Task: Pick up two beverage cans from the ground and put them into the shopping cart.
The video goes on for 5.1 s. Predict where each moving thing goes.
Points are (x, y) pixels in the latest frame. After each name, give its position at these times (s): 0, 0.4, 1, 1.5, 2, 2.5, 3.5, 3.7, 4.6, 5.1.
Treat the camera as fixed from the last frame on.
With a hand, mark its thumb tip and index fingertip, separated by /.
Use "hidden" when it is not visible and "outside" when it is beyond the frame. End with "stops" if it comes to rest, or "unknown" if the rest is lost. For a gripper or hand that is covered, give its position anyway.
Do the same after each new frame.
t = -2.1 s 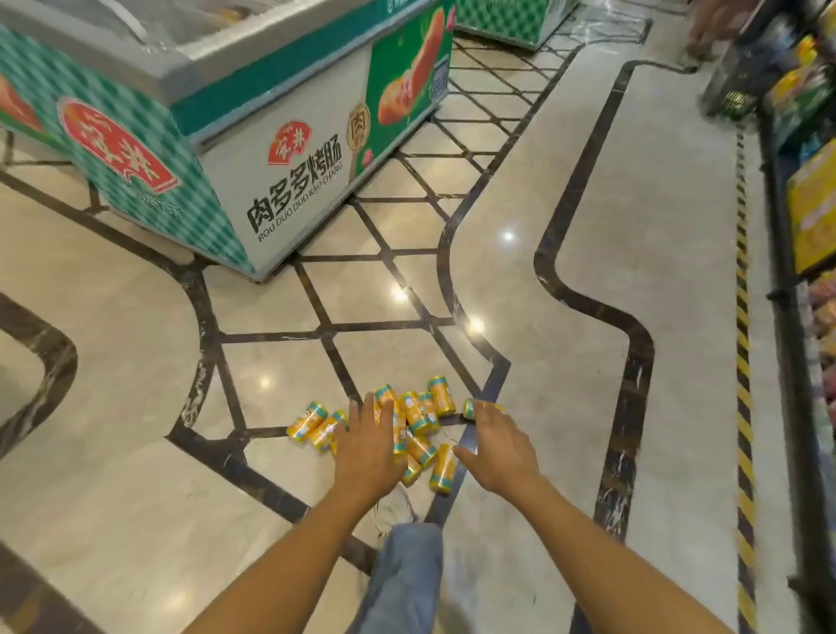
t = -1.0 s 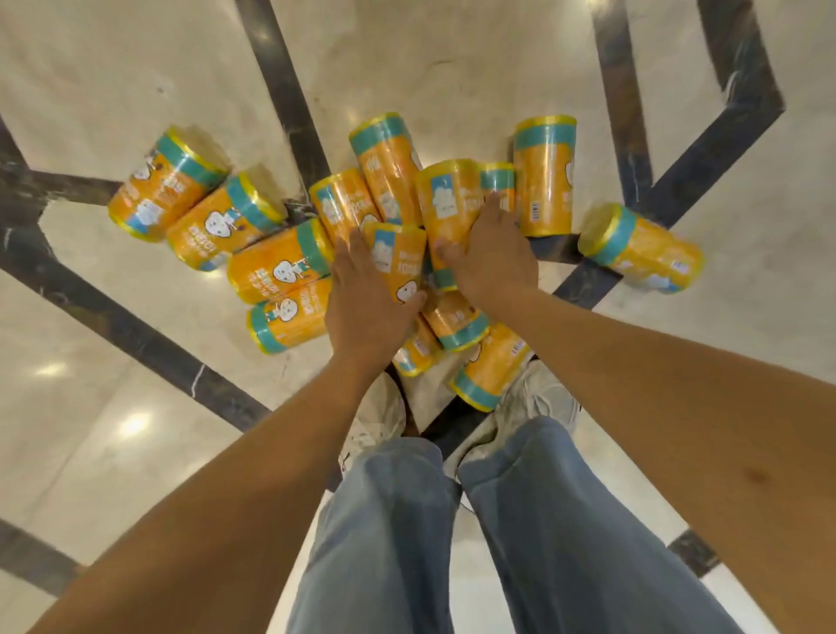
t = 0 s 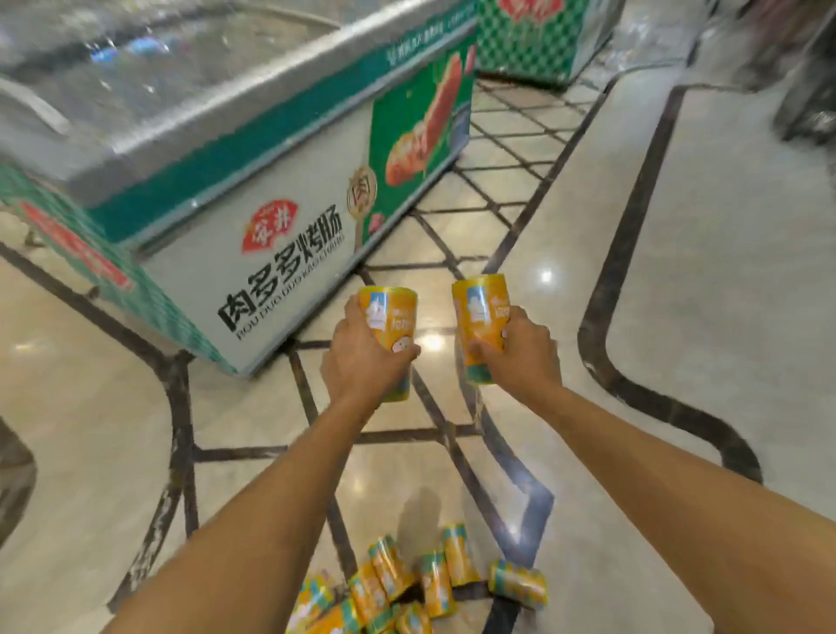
orange can with teal band: (388, 340) outside hidden hidden hidden hidden hidden hidden hidden hidden
orange can with teal band: (483, 327) outside hidden hidden hidden hidden hidden hidden hidden hidden
left hand: (425, 331)/(369, 291) outside unknown
right hand: (475, 325)/(508, 305) outside unknown

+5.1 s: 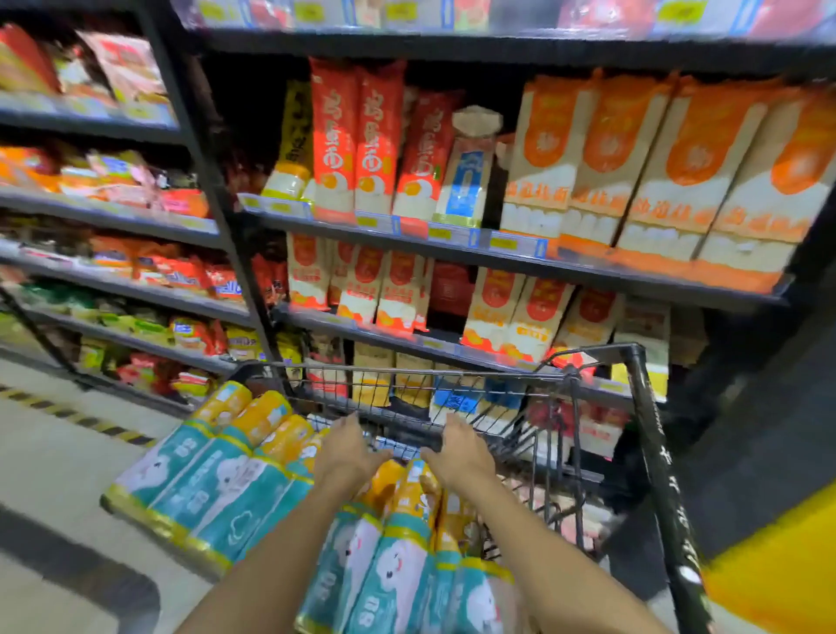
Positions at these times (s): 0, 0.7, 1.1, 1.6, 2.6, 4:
left hand: (391, 442)/(349, 404) outside unknown
right hand: (421, 443)/(451, 412) outside outside outside outside outside

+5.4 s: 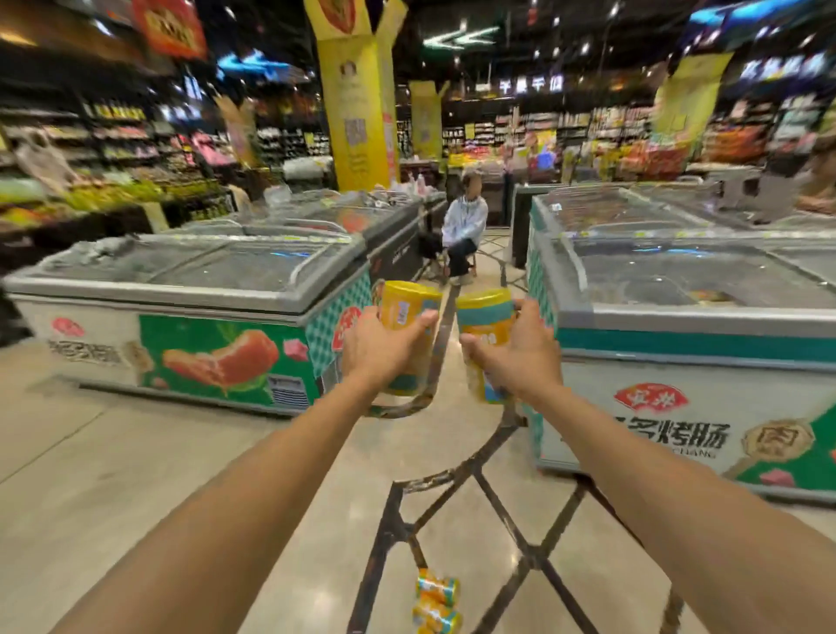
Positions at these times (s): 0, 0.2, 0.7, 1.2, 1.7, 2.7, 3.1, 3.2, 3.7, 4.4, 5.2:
orange can with teal band: (406, 335) (282, 284) outside outside outside hidden hidden hidden hidden hidden hidden
orange can with teal band: (486, 344) (403, 293) outside outside outside hidden hidden hidden hidden hidden hidden
left hand: (434, 307)/(401, 318) (306, 229)/(272, 258) outside outside outside unknown
right hand: (459, 331)/(506, 304) (363, 279)/(415, 246) outside outside outside unknown

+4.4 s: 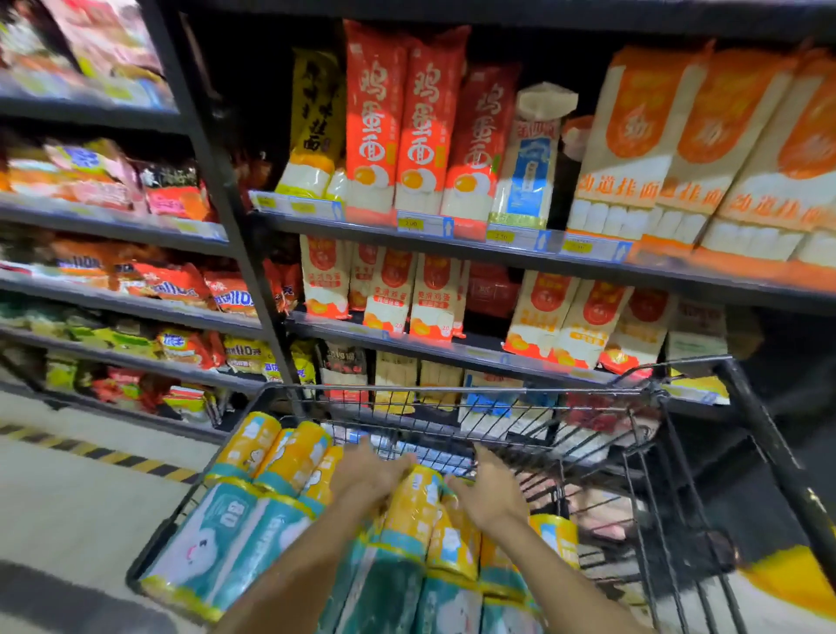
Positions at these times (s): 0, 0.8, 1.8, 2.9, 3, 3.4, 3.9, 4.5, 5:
left hand: (414, 448)/(362, 435) outside unknown
right hand: (447, 465)/(479, 435) outside outside outside outside outside outside outside unknown

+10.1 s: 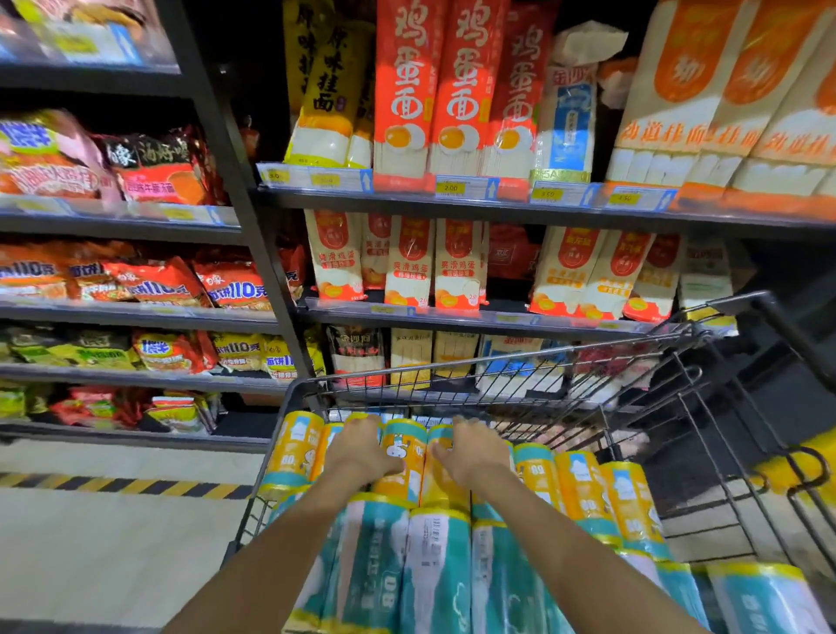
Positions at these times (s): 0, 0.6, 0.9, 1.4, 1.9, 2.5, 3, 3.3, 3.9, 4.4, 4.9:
left hand: (403, 460)/(374, 424) (173, 609)/(48, 620) outside unknown
right hand: (432, 436)/(454, 416) (230, 548)/(213, 468) outside unknown

